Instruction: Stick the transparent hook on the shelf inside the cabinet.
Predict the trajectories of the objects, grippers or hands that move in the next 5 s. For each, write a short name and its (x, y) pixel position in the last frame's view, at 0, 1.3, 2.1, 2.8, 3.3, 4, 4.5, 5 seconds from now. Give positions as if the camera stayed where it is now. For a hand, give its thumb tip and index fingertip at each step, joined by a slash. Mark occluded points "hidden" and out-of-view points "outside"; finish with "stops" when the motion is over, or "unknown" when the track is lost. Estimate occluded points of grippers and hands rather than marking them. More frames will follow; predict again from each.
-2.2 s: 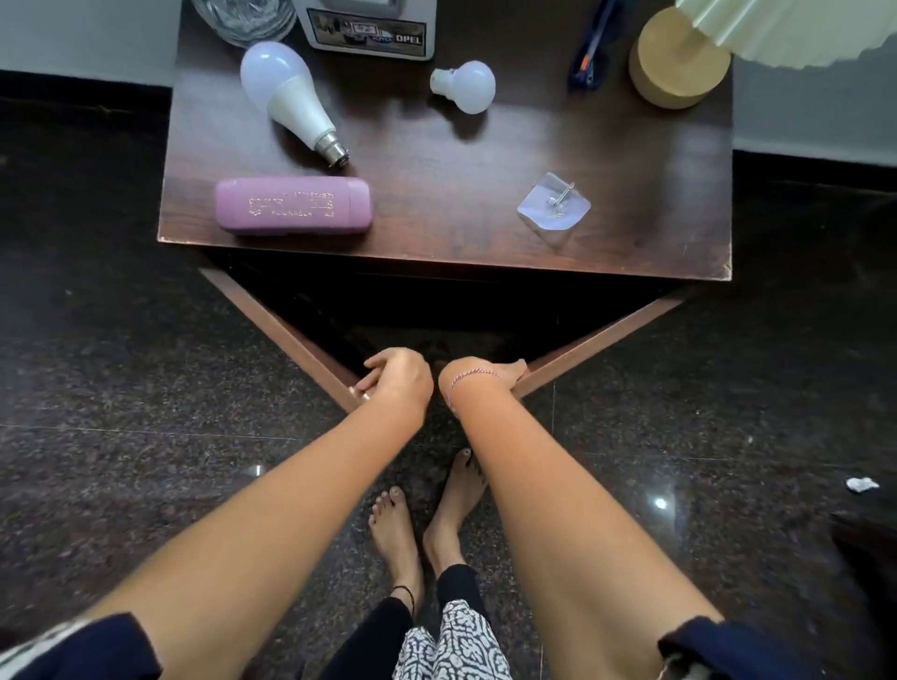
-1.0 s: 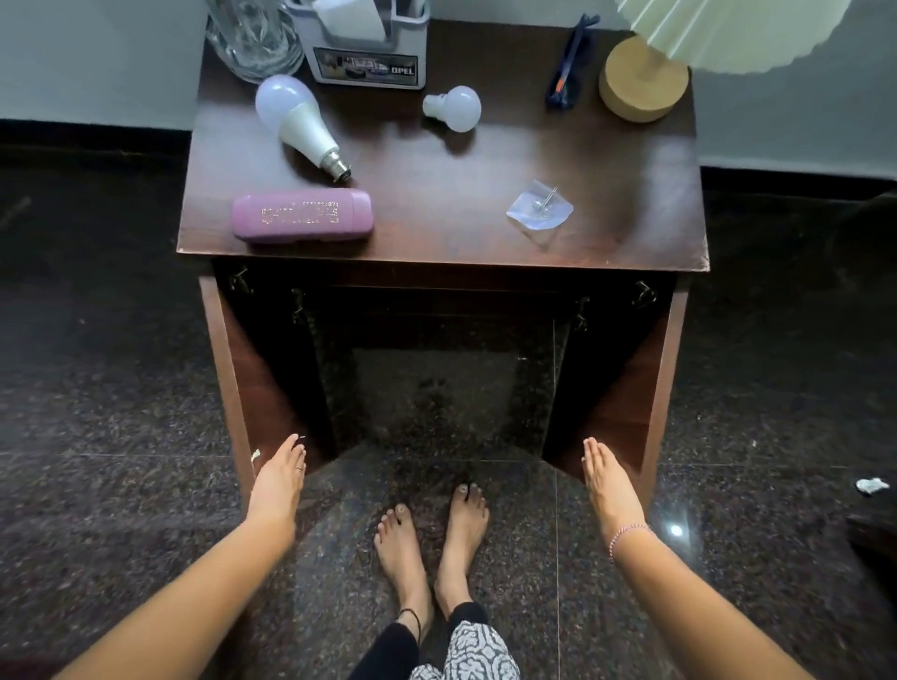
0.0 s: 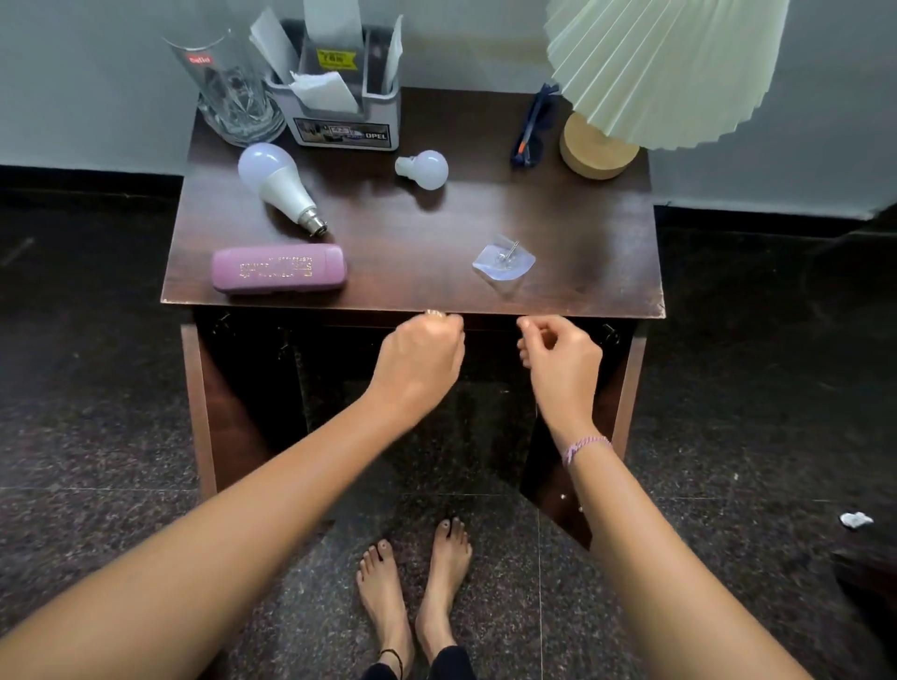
transparent adhesive hook: (503, 261) (462, 315) (427, 360) (433, 295) (432, 294) (434, 295) (434, 298) (435, 303)
left hand: (461, 328)/(452, 332) (439, 317)/(442, 323) (402, 371)/(405, 366) (412, 301)/(417, 304) (417, 299)/(415, 301) (412, 301)/(418, 301) stops
right hand: (526, 319)/(518, 326) (478, 333)/(487, 317) (446, 374)/(451, 359) (450, 306)/(451, 296) (451, 292)/(452, 276) (452, 310)/(450, 301) (450, 312)/(451, 299) (453, 314)/(454, 313)

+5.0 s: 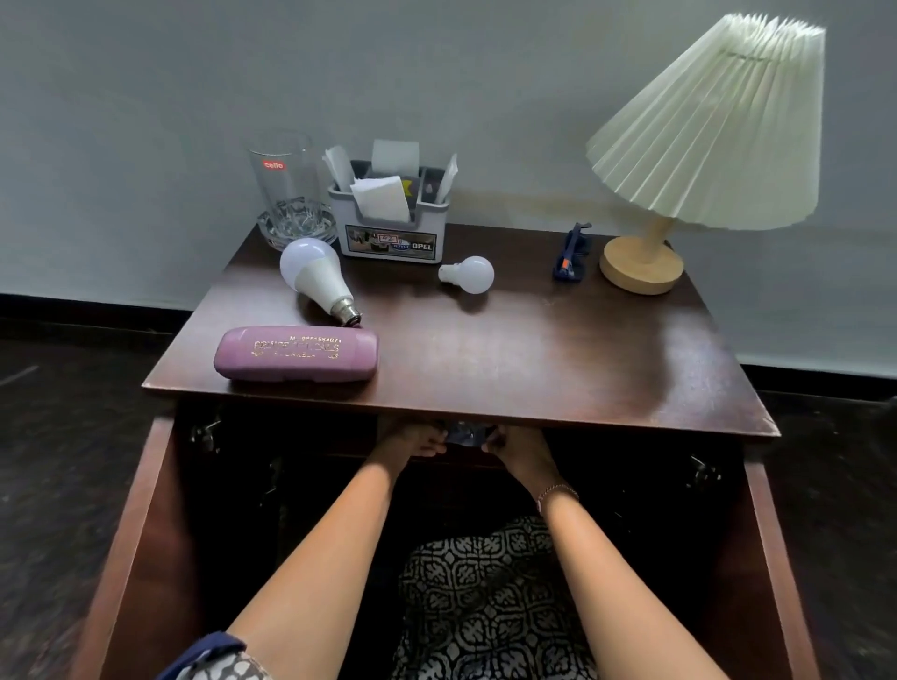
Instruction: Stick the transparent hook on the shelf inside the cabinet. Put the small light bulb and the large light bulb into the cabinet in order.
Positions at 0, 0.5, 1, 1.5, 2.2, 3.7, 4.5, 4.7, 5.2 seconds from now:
small white light bulb: (468, 275) (468, 275) (468, 275) (468, 275) (469, 274) (407, 444) (401, 427) (405, 419) (411, 421)
left hand: (440, 436)/(447, 437) (436, 439)/(432, 439) (439, 444)/(443, 452) (444, 317)/(459, 318) (441, 282)/(429, 258) (364, 461)/(373, 438) (367, 448)/(370, 435) (381, 441)/(381, 429) (410, 440)/(404, 434)
right hand: (488, 446)/(489, 447) (494, 453)/(485, 440) (477, 446)/(465, 432) (504, 325)/(496, 308) (490, 290)/(493, 268) (431, 467)/(434, 433) (427, 439)/(421, 424) (429, 420)/(435, 413) (426, 409)/(433, 396)

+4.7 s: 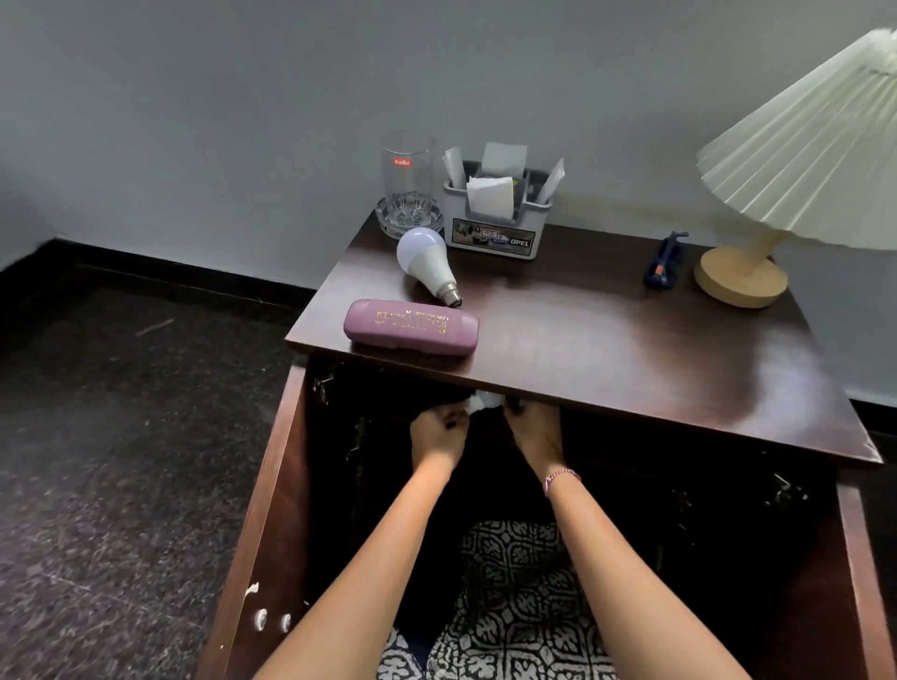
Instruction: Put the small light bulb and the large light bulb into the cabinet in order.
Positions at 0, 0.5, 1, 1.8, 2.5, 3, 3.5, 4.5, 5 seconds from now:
large white light bulb: (428, 264) (428, 264) (428, 264) (428, 264) (428, 264) (434, 262) (438, 261) (553, 266) (600, 293)
left hand: (463, 416)/(462, 406) (488, 419)/(482, 414) (480, 419)/(481, 410) (461, 377)/(477, 371) (423, 231)/(430, 219) (417, 241)/(409, 221) (424, 244)/(416, 223) (518, 261)/(513, 247) (562, 295)/(563, 260)
right hand: (507, 403)/(512, 398) (504, 393)/(511, 383) (516, 415)/(514, 410) (506, 396)/(495, 383) (484, 298)/(481, 278) (465, 309)/(466, 284) (474, 308)/(470, 285) (606, 288)/(608, 273) (650, 316)/(664, 291)

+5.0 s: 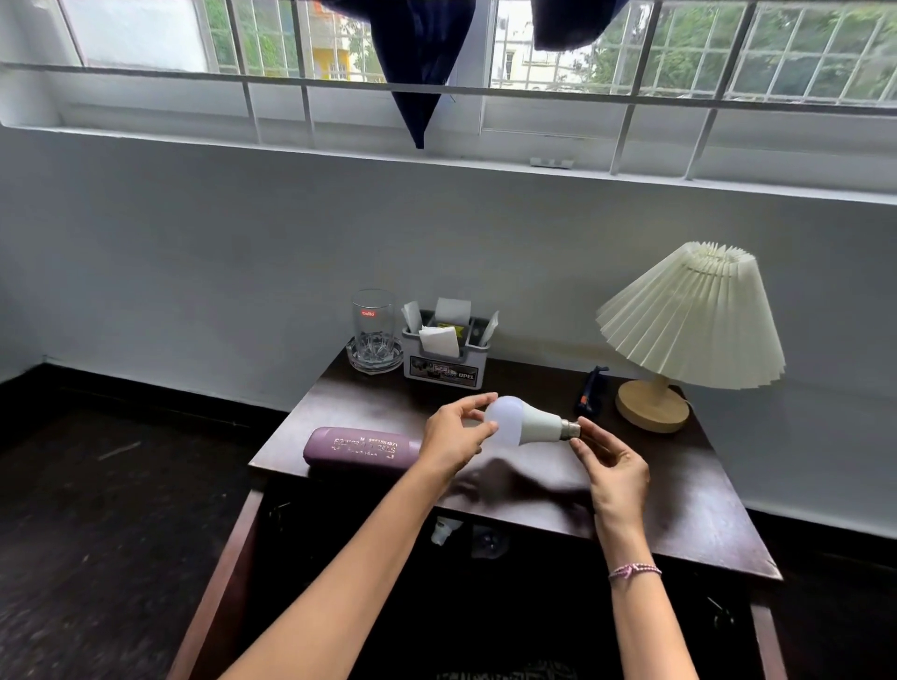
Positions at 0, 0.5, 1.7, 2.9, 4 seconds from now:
large white light bulb: (526, 422) (526, 442) (526, 442) (546, 568) (558, 564)
left hand: (494, 424)/(494, 393) (502, 458)/(493, 416) (508, 457)/(489, 419) (520, 590)/(503, 546) (541, 573)/(529, 544)
right hand: (571, 442)/(580, 420) (572, 459)/(578, 439) (572, 458)/(579, 439) (602, 590)/(609, 565) (602, 591)/(605, 575)

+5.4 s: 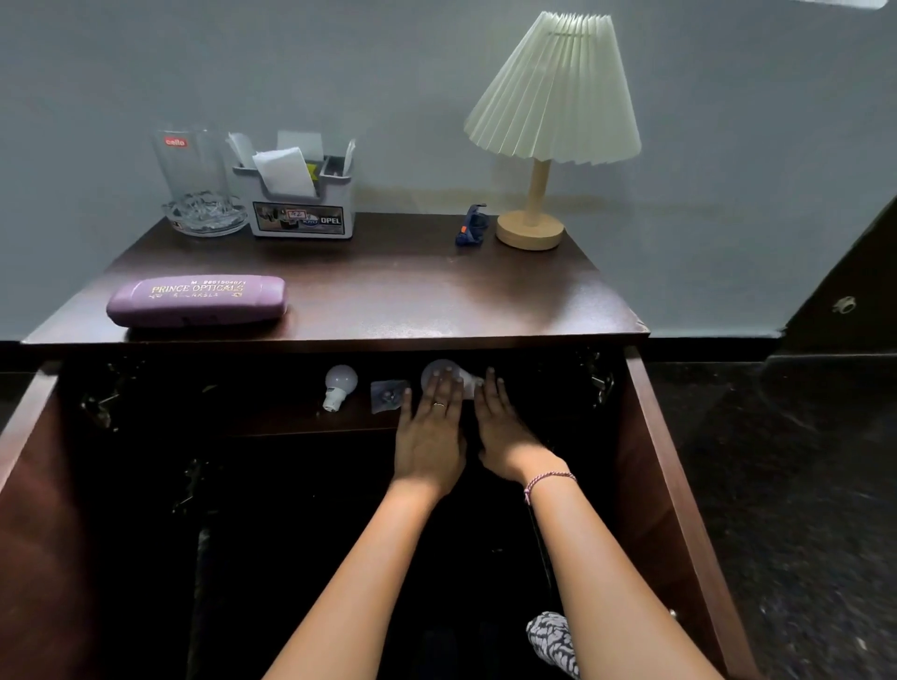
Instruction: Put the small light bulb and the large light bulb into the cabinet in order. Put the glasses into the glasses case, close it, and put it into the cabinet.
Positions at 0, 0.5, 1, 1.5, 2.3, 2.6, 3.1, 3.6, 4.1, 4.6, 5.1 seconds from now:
purple glasses case: (196, 300) (196, 300) (196, 300) (196, 300) (196, 300) (196, 300) (196, 300) (234, 272) (320, 253) (324, 263) (321, 279)
left hand: (462, 425)/(456, 369) (441, 423)/(431, 373) (439, 423)/(426, 371) (411, 421)/(398, 365) (301, 382)/(277, 305) (259, 299)/(216, 232) (232, 311)/(142, 248) (219, 295)/(170, 253) (298, 271)/(275, 245) (299, 276)/(282, 247) (303, 300)/(294, 263)
right hand: (485, 439)/(480, 379) (470, 445)/(471, 389) (441, 437)/(464, 376) (412, 436)/(419, 367) (305, 371)/(282, 303) (277, 307)/(251, 244) (253, 319)/(268, 249) (292, 279)/(299, 240) (377, 252)/(393, 223) (351, 279)/(364, 250) (337, 292)/(352, 259)

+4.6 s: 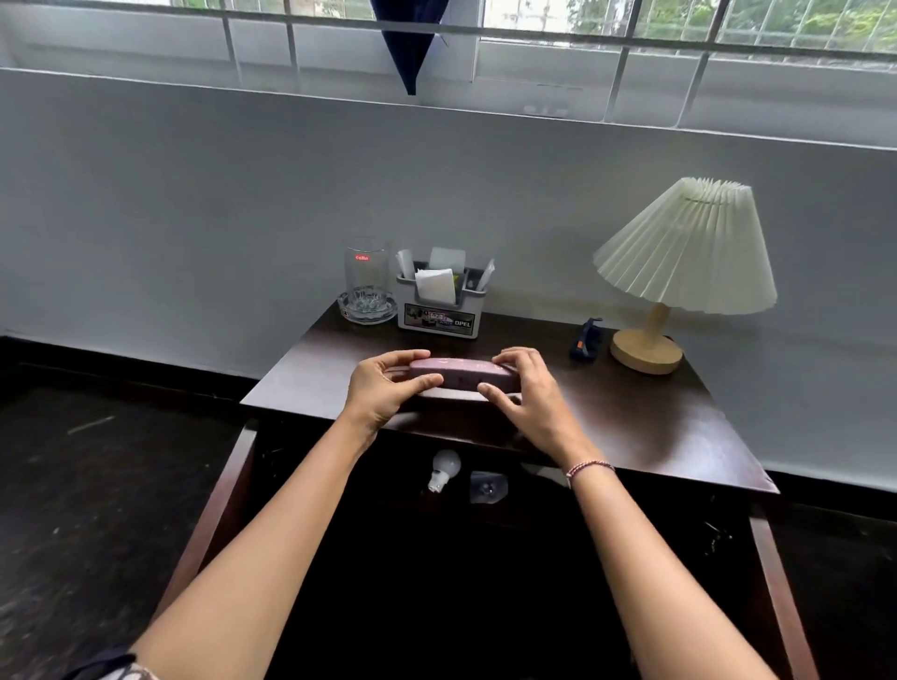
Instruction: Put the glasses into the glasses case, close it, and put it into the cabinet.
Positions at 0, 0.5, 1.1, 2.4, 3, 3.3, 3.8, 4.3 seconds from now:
left hand: (438, 380)/(429, 354) (439, 401)/(437, 369) (441, 400)/(443, 367) (448, 404)/(451, 370) (438, 392)/(430, 351) (436, 395)/(429, 349) (427, 387)/(416, 343) (427, 390)/(419, 347)
right hand: (480, 389)/(493, 362) (467, 399)/(482, 368) (469, 402)/(491, 386) (474, 393)/(490, 379) (513, 378)/(516, 349) (512, 387)/(510, 360) (524, 378)/(521, 352) (532, 370)/(526, 351)

